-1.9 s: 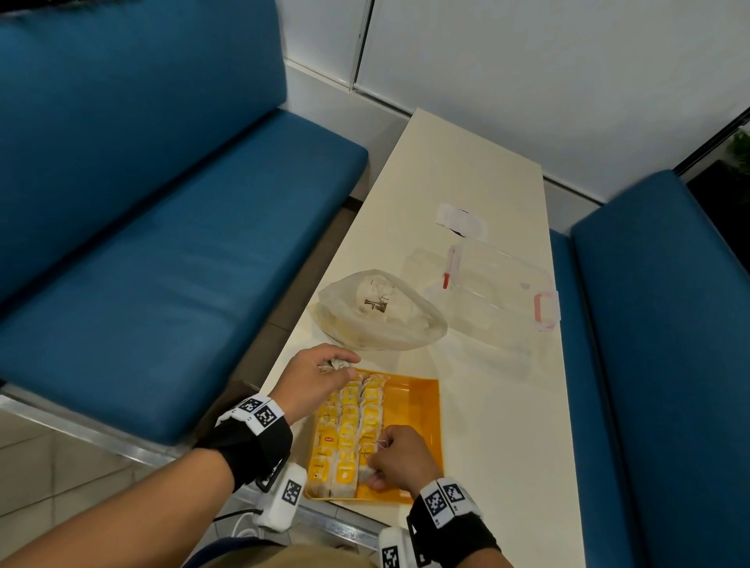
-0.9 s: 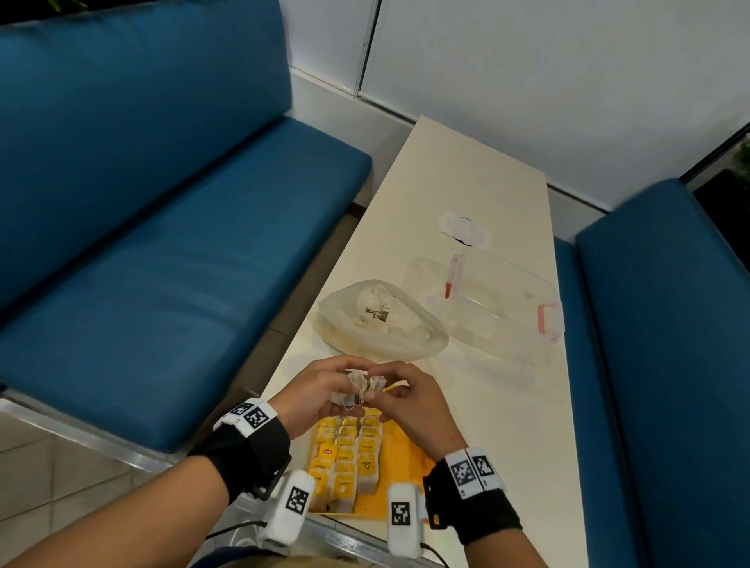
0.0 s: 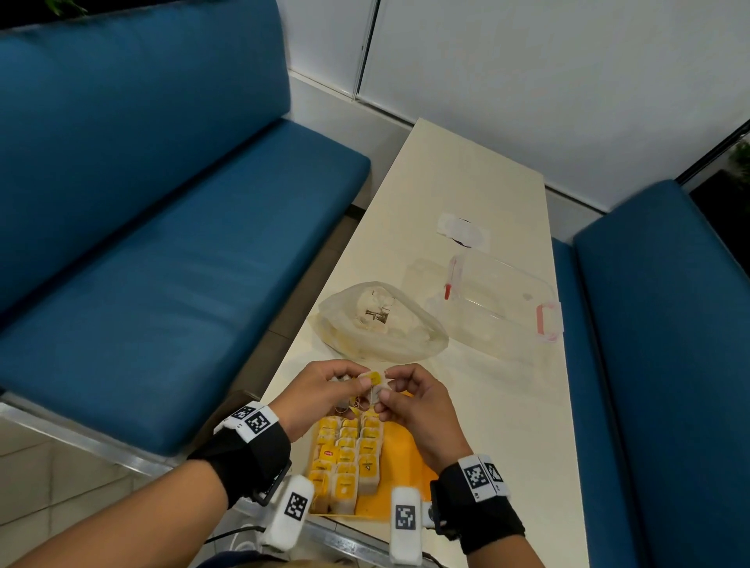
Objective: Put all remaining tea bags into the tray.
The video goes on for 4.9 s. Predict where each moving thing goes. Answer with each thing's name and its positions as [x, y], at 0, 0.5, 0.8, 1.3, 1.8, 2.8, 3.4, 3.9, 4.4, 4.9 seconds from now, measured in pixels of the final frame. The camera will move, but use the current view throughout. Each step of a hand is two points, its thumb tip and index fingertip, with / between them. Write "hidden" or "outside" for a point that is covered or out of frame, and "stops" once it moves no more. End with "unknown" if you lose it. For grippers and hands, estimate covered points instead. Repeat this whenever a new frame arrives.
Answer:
small bunch of tea bags: [355, 395] [353, 399] [354, 386] [339, 377] [341, 389] [339, 391] [344, 394] [346, 394] [339, 386] [336, 386]
yellow-tagged tea bag: [376, 384] [379, 384] [379, 388] [396, 412] [373, 486] [370, 480] [370, 480] [370, 480] hidden hidden
yellow-tagged tea bag: hidden hidden hidden hidden hidden hidden [369, 401] [375, 401] [377, 470] [368, 491]
left hand: [370, 380]/[375, 379] [377, 380]/[375, 381] [374, 398]/[373, 385] [351, 387]/[350, 379] [354, 394]/[352, 387] [354, 406]/[351, 391] [365, 412]/[368, 398] [370, 410]/[365, 403] [355, 391]/[356, 392] [349, 391]/[352, 393]
right hand: [382, 395]/[385, 378] [380, 385]/[381, 379] [385, 384]/[388, 384] [402, 409]/[404, 410] [377, 483]/[382, 476] [379, 454]/[384, 448] [383, 403]/[385, 403] [382, 399]/[385, 400] [383, 467]/[387, 460] [375, 483]/[377, 476]

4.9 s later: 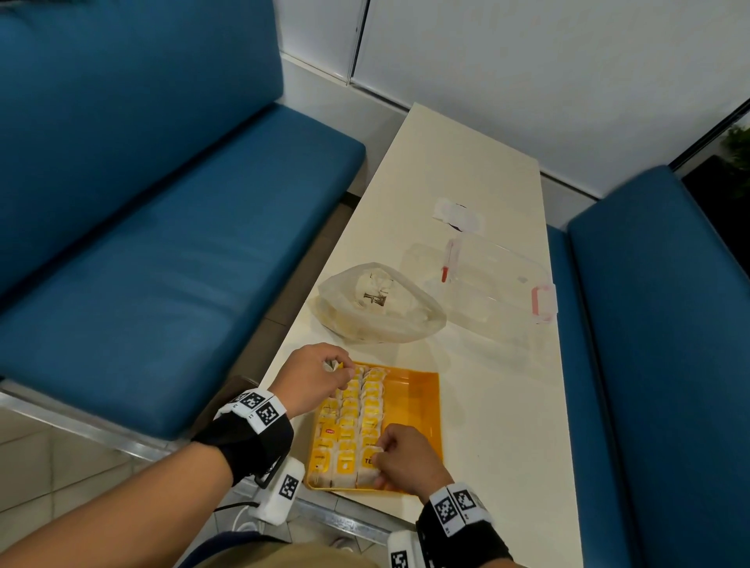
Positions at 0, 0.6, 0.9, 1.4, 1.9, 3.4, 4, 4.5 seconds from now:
small bunch of tea bags: [336, 365] [334, 366] [334, 366] [336, 376] [337, 385] hidden hidden [333, 372]
yellow-tagged tea bag: hidden hidden hidden hidden [365, 367] [391, 386] [391, 386] hidden
left hand: [349, 370]/[353, 372] [352, 372]/[353, 373] [352, 372]/[353, 373] [341, 333]/[360, 364] [362, 366]/[365, 367] [328, 380]/[331, 354] [337, 376]/[329, 353] [332, 326]/[354, 357]
right hand: [375, 458]/[377, 452] [378, 459]/[379, 454] [376, 458]/[378, 455] [385, 395]/[387, 384] [382, 371]/[378, 363] [391, 377]/[398, 379] [391, 378]/[401, 378] [366, 379]/[366, 368]

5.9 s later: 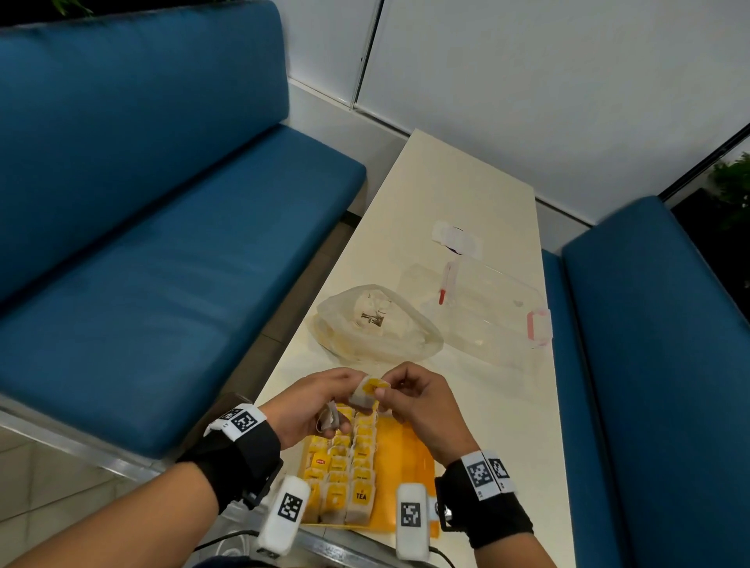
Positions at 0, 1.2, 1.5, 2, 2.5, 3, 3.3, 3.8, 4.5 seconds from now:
yellow-tagged tea bag: [369, 392] [388, 420] [385, 417] [384, 419] hidden hidden hidden [386, 413] [386, 413]
yellow-tagged tea bag: hidden hidden hidden hidden [315, 397] [350, 398] [359, 399] [376, 387] [401, 422]
left hand: [362, 380]/[375, 386] [328, 391]/[327, 376] [327, 391]/[327, 379] [329, 392]/[326, 379] [311, 329]/[345, 354] [354, 350]/[376, 373] [356, 394]/[363, 386] [368, 380]/[377, 370] [332, 383]/[326, 363]
right hand: [377, 390]/[383, 391] [401, 427]/[395, 421] [392, 417]/[388, 412] [395, 419]/[386, 423] [379, 402]/[377, 391] [356, 395]/[357, 393] [374, 402]/[363, 386] [378, 390]/[382, 388] [410, 423]/[407, 422]

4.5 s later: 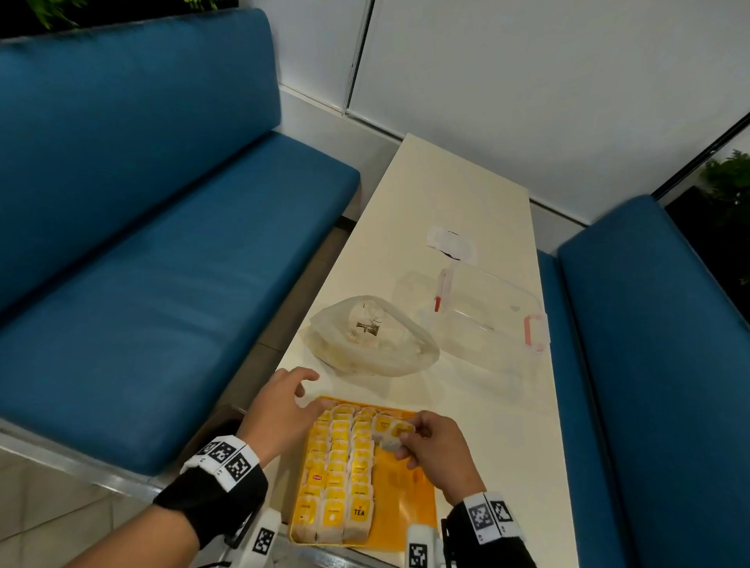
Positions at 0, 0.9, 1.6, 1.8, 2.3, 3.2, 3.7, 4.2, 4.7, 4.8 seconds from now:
translucent plastic bag: [371, 337] [371, 337] [374, 346] [373, 328] [373, 333] [379, 334] [379, 339] [377, 341] [388, 332] [390, 330]
yellow-tagged tea bag: [398, 436] [382, 434] stops
left hand: [327, 397]/[321, 377] [318, 403]/[319, 395] [372, 339]/[381, 336] [352, 333]/[365, 307] [365, 340]/[370, 337] [377, 338]/[375, 340] [377, 349]/[373, 351] [371, 347]/[366, 346] [392, 338]/[397, 340] [389, 333]/[397, 337]
right hand: [408, 436]/[404, 435] [389, 434]/[389, 429] [410, 351]/[413, 347] [416, 335]/[411, 328] [405, 336]/[394, 321] [413, 335]/[404, 326] [413, 339]/[404, 330] [410, 342]/[401, 333] [425, 339]/[418, 332] [429, 337]/[424, 330]

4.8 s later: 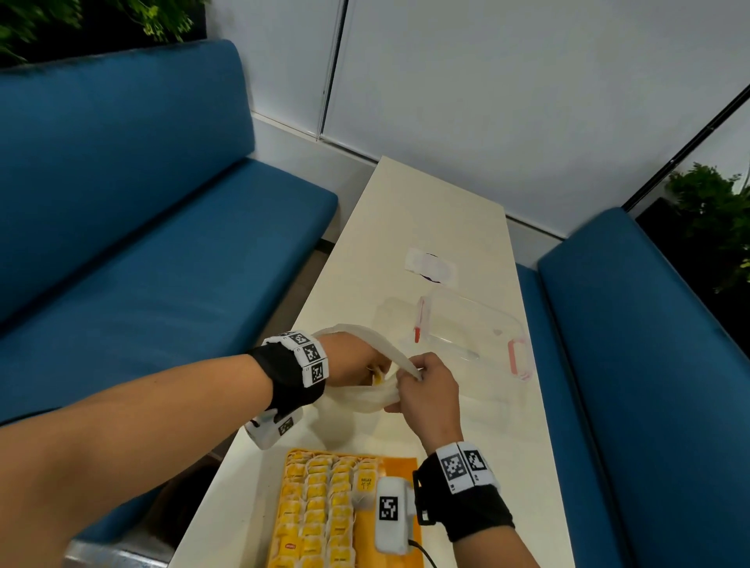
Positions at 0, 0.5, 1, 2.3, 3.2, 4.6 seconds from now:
large bunch of tea bags: [377, 375] [348, 332] [312, 385] [305, 489] [307, 493] [298, 494]
yellow-tagged tea bag: hidden hidden hidden hidden [339, 481] [368, 488]
left hand: [366, 374]/[374, 376] [349, 313]/[356, 315] [314, 352]/[325, 350] [313, 428]/[330, 453] [317, 435]/[329, 457] [308, 436]/[321, 460]
right hand: [408, 376]/[402, 370] [405, 380]/[407, 373] [393, 389]/[415, 361] [290, 502]/[306, 434] [338, 473]/[344, 461] [395, 508]/[377, 497]

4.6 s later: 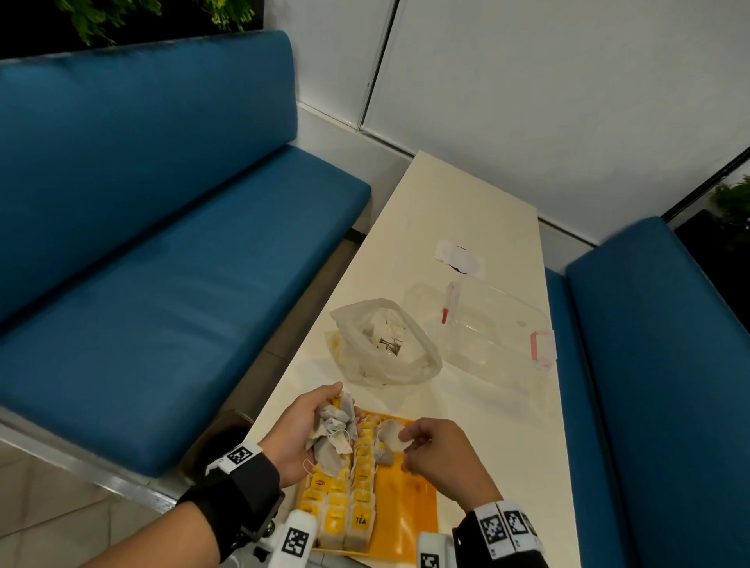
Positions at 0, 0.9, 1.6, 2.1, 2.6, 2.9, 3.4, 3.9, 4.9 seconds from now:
large bunch of tea bags: [334, 433] [325, 438] [325, 441] [326, 441] [332, 439] [332, 428] [327, 416] [327, 419] [328, 425]
yellow-tagged tea bag: [395, 437] [389, 468] [381, 448] [382, 450] [382, 450] [382, 450] [382, 450] [382, 450] hidden
yellow-tagged tea bag: hidden hidden hidden hidden [354, 411] [366, 409] [375, 407] [390, 433] [380, 460]
left hand: [345, 387]/[355, 408] [340, 389]/[355, 411] [339, 391]/[353, 417] [347, 394]/[349, 418] [351, 393]/[364, 416] [359, 408]/[368, 397] [356, 393]/[357, 386] [356, 394]/[356, 392] [355, 400]/[356, 403]
right hand: [416, 459]/[401, 447] [402, 469]/[396, 466] [390, 447]/[388, 448] [378, 407]/[382, 403] [367, 411]/[369, 393] [373, 414]/[367, 394] [384, 412]/[386, 410] [401, 436]/[399, 433] [389, 457]/[389, 451]

